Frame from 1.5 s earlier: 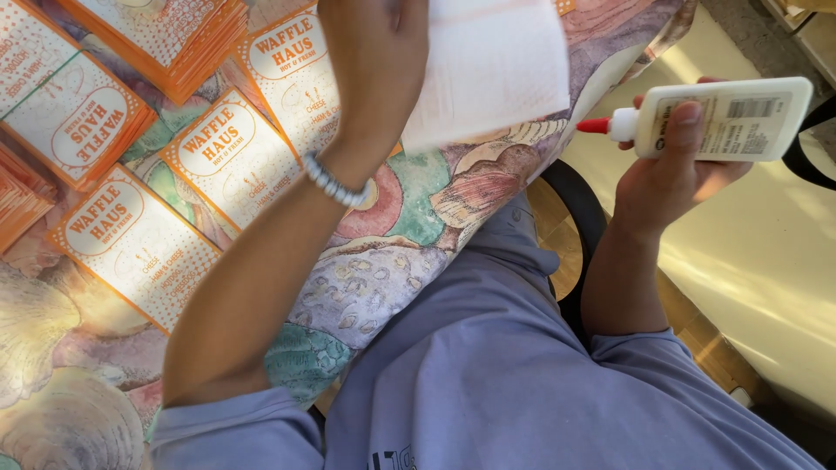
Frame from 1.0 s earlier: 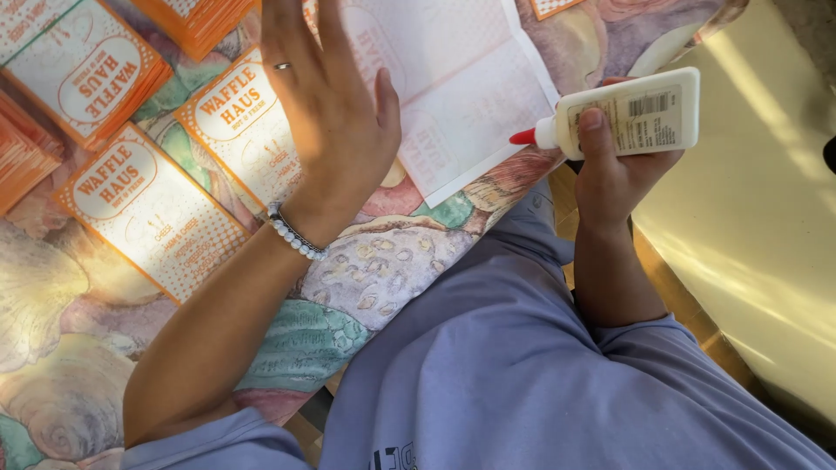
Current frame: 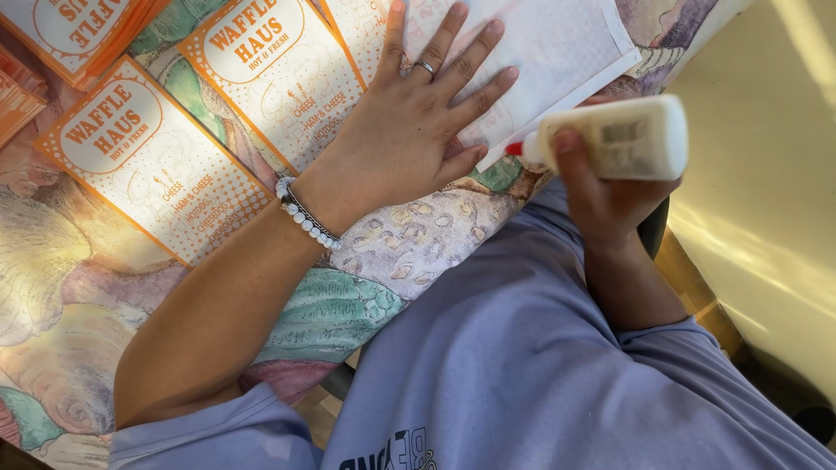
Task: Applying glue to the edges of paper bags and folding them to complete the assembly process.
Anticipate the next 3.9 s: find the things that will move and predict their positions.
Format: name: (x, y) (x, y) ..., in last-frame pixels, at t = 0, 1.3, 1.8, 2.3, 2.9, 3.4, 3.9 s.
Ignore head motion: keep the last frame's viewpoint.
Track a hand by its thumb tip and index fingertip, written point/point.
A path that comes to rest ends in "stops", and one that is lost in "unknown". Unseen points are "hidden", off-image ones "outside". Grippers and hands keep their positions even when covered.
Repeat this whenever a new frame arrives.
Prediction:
white glue bottle with red nozzle: (607, 138) (643, 113) (688, 80) (732, 57) (742, 52) (741, 52) outside
right hand: (566, 123)/(596, 111) (603, 96)/(633, 86) (649, 68)/(714, 60) (696, 45)/(755, 34) (708, 37)/(751, 30) (708, 41)/(769, 43) outside

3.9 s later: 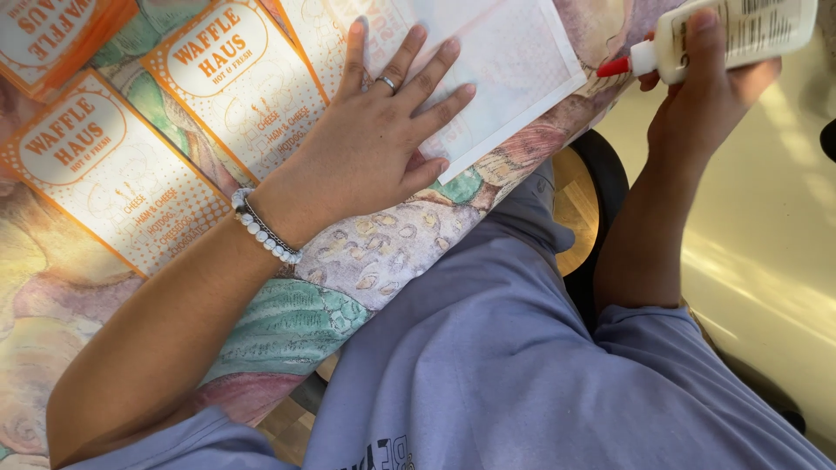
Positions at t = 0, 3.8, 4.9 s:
orange and white Waffle Haus paper bag: (481, 68) (511, 84) (538, 115)
left hand: (446, 167)/(473, 92) (465, 175)/(474, 152) (481, 175)/(495, 119)

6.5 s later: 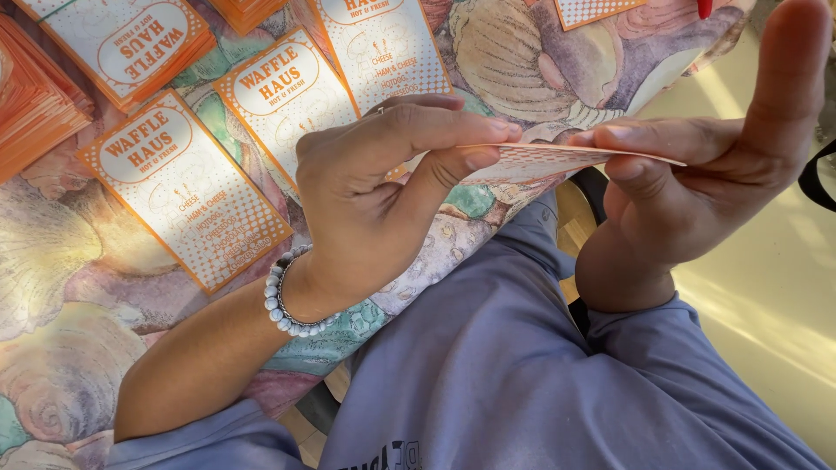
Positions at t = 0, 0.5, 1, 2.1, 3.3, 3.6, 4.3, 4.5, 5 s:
orange and white Waffle Haus paper bag: (549, 159) (513, 146) (493, 134) (505, 144) (498, 90) (499, 95) (519, 103) (522, 102) (558, 120)
left hand: (483, 137)/(493, 130) (454, 130)/(462, 121) (432, 96)/(434, 100) (477, 126)/(470, 121) (402, 69)/(403, 62) (408, 65)/(399, 50) (426, 87)/(420, 86) (427, 87)/(421, 86) (463, 147)/(471, 108)
right hand: (630, 149)/(789, 27) (546, 159)/(604, 48) (530, 108)/(547, 95) (532, 115)/(551, 116) (581, 92)/outside (583, 58)/outside (597, 48)/outside (598, 42)/outside (606, 51)/(618, 10)

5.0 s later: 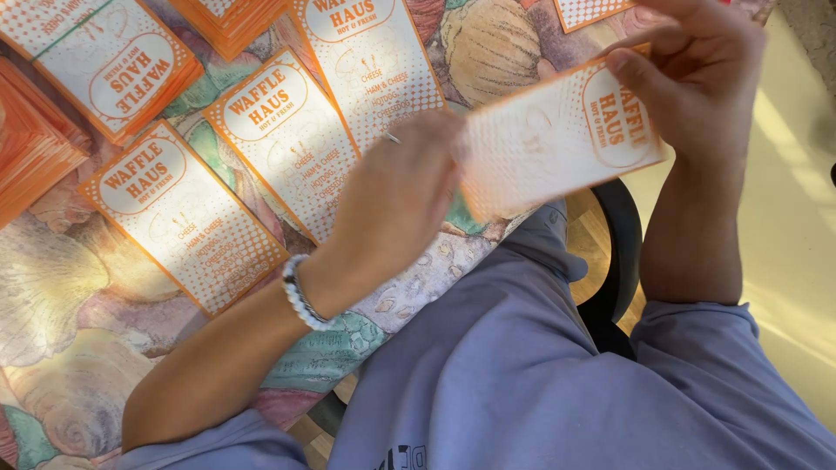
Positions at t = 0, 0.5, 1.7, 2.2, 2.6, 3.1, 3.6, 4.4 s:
orange and white Waffle Haus paper bag: (555, 136) (543, 158) (569, 144) (599, 86) (597, 51) (593, 3) stops
orange and white Waffle Haus paper bag: (367, 68) (367, 68) (367, 68) (367, 68) (367, 68) (367, 68) (369, 45) (407, 49)
left hand: (456, 167)/(463, 125) (501, 227)/(501, 156) (498, 225)/(493, 161) (514, 249)/(513, 184) (408, 174)/(377, 85) (413, 157)/(384, 71) (387, 127)/(385, 99) (421, 107)/(446, 59)
right hand: (610, 54)/(623, 9) (580, 112)/(531, 115) (683, 96)/(690, 46) (623, 115)/(727, 42) unknown

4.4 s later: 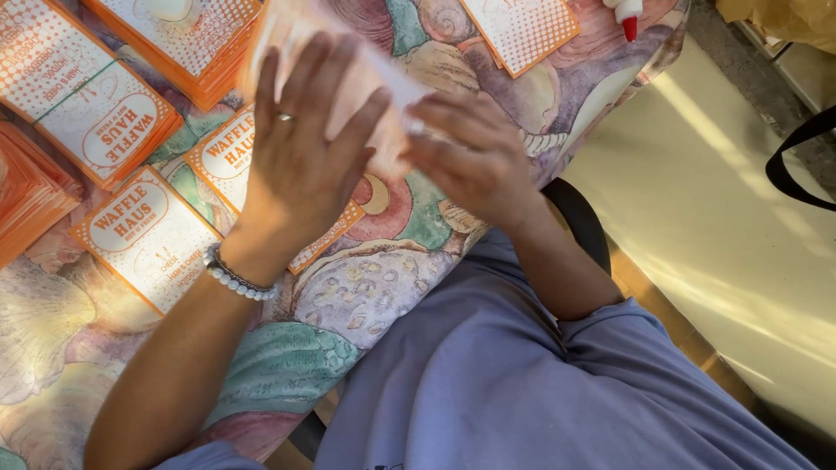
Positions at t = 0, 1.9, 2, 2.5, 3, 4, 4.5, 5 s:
white glue bottle with red nozzle: (626, 10) hidden (641, 12) (448, 204) (465, 199) (472, 184) (493, 160) (516, 149)
orange and white Waffle Haus paper bag: (342, 89) (405, 112) (406, 117) (406, 117) (411, 122) (416, 128) stops
left hand: (369, 136)/(380, 95) (368, 187)/(398, 155) (374, 194)/(405, 165) (394, 218)/(412, 175) (393, 220)/(413, 173) stops
right hand: (405, 148)/(410, 138) outside (639, 16)/outside (424, 205)/(453, 185) (453, 196)/(500, 189) (472, 179)/(526, 177) (491, 150)/(519, 145) (511, 144)/(554, 144)

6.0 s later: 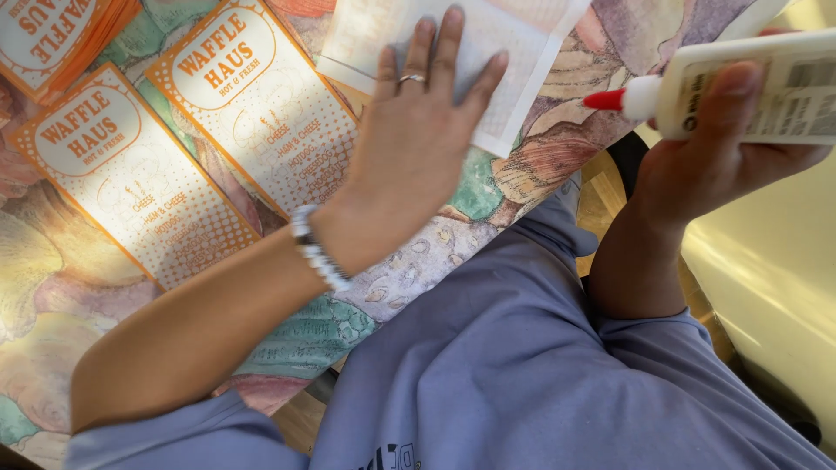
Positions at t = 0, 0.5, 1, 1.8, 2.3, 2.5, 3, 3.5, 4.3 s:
white glue bottle with red nozzle: (747, 90) (769, 95) (776, 95) (713, 50) (706, 60) (715, 54) (690, 70) (616, 126) (538, 191)
orange and white Waffle Haus paper bag: (457, 39) (458, 46) (460, 55) (441, 76) (436, 79) (426, 75) (419, 83) (422, 91) (425, 95)
right hand: (741, 75)/(799, 80) (759, 85)/(797, 92) (774, 82)/(791, 68) (680, 36)/(752, 45) (671, 40)/(731, 38) (676, 39)/(750, 42) (654, 54)/(715, 52) (579, 111)/(617, 97) (504, 177)/(535, 154)

